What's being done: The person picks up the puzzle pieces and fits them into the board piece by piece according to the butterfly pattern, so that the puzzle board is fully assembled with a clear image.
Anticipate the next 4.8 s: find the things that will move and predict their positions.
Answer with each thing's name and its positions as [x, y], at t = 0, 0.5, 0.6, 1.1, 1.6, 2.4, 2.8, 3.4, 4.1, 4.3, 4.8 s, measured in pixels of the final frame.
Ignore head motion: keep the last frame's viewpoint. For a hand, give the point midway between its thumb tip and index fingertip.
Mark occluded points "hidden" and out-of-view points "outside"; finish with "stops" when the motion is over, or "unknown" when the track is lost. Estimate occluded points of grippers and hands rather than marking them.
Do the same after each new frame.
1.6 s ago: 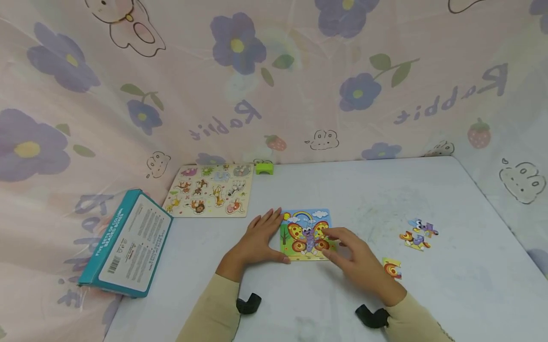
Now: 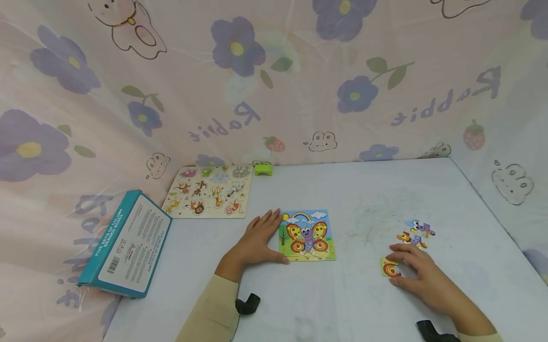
orange wing corner puzzle piece: [390, 269] [383, 254] [380, 249] [368, 229] [347, 222] [329, 207] [328, 211] [324, 243] [324, 248] stops
right hand: [392, 271] [384, 255] [383, 252] [370, 226] [351, 220] [335, 207] [333, 212] [325, 238] [328, 244] [329, 255] [328, 262]

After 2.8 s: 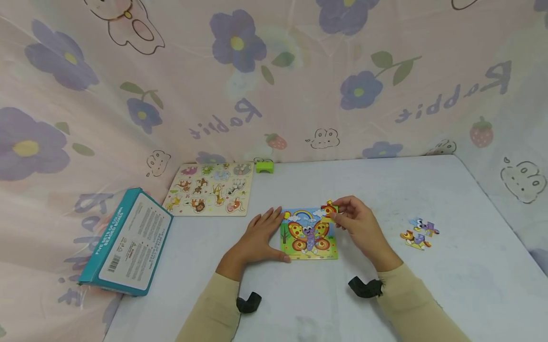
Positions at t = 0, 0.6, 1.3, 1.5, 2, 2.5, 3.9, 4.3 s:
orange wing corner puzzle piece: [330, 210] [326, 242] [326, 247] stops
right hand: [335, 210] [327, 236] [330, 243] [330, 254] [330, 261] [334, 260] [440, 216] [414, 236]

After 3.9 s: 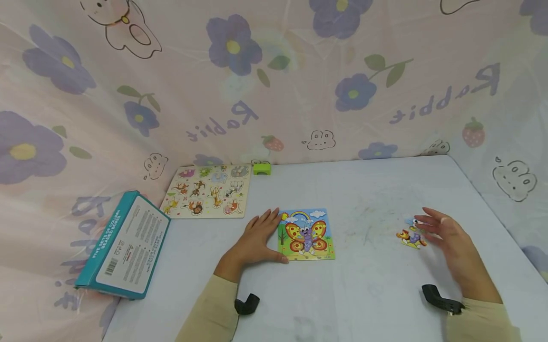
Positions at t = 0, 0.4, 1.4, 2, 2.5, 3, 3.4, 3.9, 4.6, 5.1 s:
butterfly lower body puzzle piece: [411, 239] [410, 238] [396, 237] [361, 242] [326, 249] [309, 245] [308, 247] stops
right hand: [435, 215] [409, 235] [395, 232] [361, 242] [333, 250] [314, 244] [317, 239] [312, 259] [325, 250] [376, 219]

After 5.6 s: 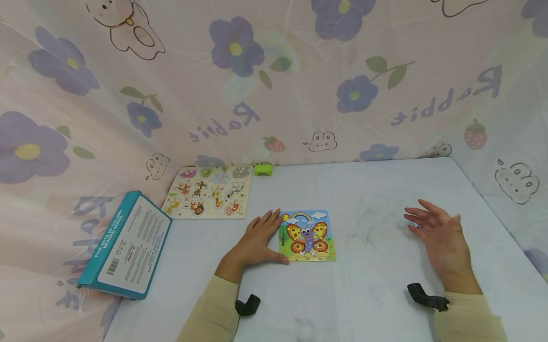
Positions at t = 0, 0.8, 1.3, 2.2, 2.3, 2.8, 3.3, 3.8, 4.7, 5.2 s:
butterfly face puzzle piece: [418, 227] [418, 227] [418, 230] [419, 230] [419, 230] [417, 234] [390, 242] [345, 243] [308, 233] [306, 235]
right hand: [440, 207] [427, 218] [416, 231] [415, 229] [414, 230] [413, 232] [393, 231] [352, 235] [314, 227] [309, 242]

